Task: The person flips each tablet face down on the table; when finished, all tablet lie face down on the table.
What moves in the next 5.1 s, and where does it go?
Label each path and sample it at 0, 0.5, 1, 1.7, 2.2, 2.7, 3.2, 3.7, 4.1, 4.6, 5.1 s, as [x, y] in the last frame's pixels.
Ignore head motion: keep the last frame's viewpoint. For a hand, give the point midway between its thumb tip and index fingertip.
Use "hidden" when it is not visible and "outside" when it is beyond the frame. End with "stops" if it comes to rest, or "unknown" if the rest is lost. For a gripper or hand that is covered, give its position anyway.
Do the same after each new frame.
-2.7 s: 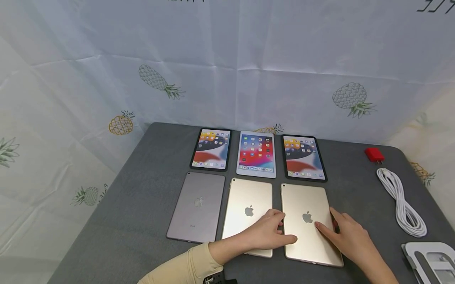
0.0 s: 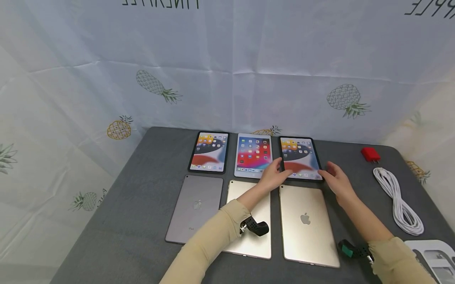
dark gray tablet with black bezel: [301, 159] [300, 158] [301, 159] [302, 155] [302, 151] [294, 146] [286, 146] [281, 147] [280, 149] [289, 154] [299, 158]
left hand: [288, 164] [291, 166] [292, 167] [293, 172] [295, 171] [298, 155] [291, 148] [285, 148] [280, 148] [281, 155] [283, 164]
right hand: [327, 166] [322, 167] [323, 165] [327, 163] [324, 157] [307, 149] [296, 151] [296, 161] [300, 166] [310, 171] [321, 170]

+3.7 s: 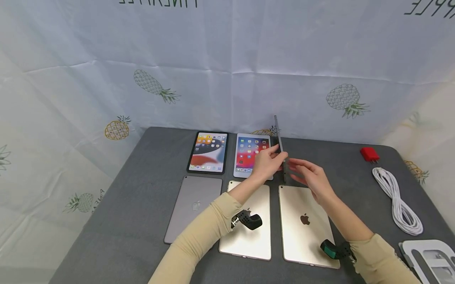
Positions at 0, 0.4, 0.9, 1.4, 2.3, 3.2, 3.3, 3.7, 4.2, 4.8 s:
dark gray tablet with black bezel: [280, 148] [279, 149] [288, 154] [299, 158] stops
left hand: [285, 148] [280, 148] [281, 155] [283, 164] [285, 170] [287, 174] [287, 174] [289, 176] [288, 176] [278, 171]
right hand: [295, 162] [299, 167] [309, 171] [321, 170] [322, 172] [317, 179] [318, 179] [318, 180] [318, 180] [313, 168]

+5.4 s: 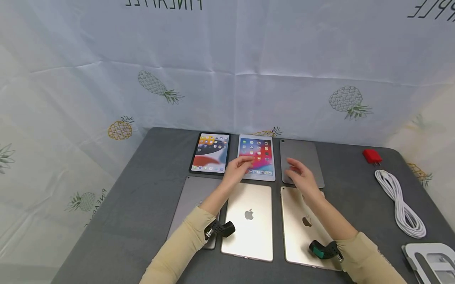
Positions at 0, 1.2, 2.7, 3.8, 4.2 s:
small gold tablet with white bezel: [256, 157] [256, 157] [258, 153] [254, 146] [250, 142]
left hand: [254, 161] [237, 164] [245, 167] [255, 164] [248, 161]
right hand: [289, 166] [277, 170] [274, 166] [266, 161] [263, 168]

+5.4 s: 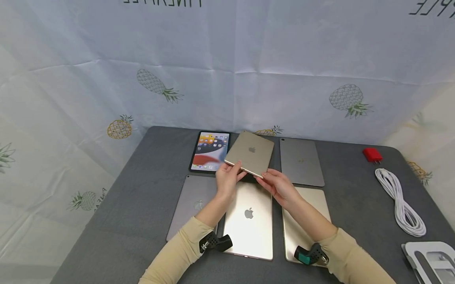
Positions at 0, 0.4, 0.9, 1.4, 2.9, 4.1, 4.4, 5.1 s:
left hand: [240, 160] [243, 167] [239, 170] [236, 170] [236, 178] [232, 169] [223, 160] [197, 153]
right hand: [263, 173] [271, 173] [273, 172] [271, 174] [272, 176] [267, 170] [256, 162] [235, 160]

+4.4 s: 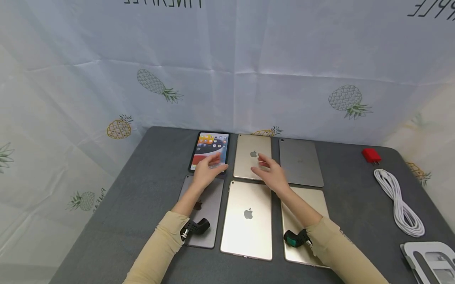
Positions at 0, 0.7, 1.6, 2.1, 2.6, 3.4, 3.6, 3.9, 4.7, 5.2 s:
small dark gray tablet with black bezel: [210, 151] [210, 151] [211, 152] [211, 152] [211, 151] [211, 151] [213, 147] [213, 147] [213, 145] [211, 137]
left hand: [223, 160] [196, 153] [189, 157] [192, 158] [192, 159] [195, 160] [201, 162] [207, 163] [212, 163] [204, 153]
right hand: [256, 162] [234, 160] [223, 166] [224, 164] [226, 162] [227, 161] [225, 160] [224, 158] [224, 158] [220, 159]

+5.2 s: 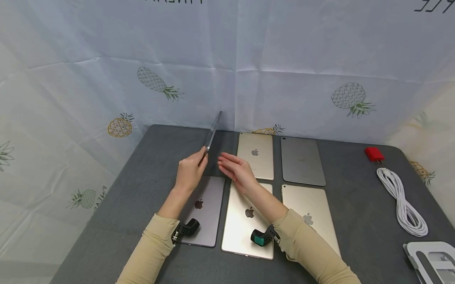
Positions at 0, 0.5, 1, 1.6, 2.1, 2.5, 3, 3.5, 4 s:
small dark gray tablet with black bezel: [212, 136] [204, 141] [205, 145] [208, 150] stops
left hand: [205, 152] [200, 153] [197, 153] [196, 160] [190, 161] [191, 165] stops

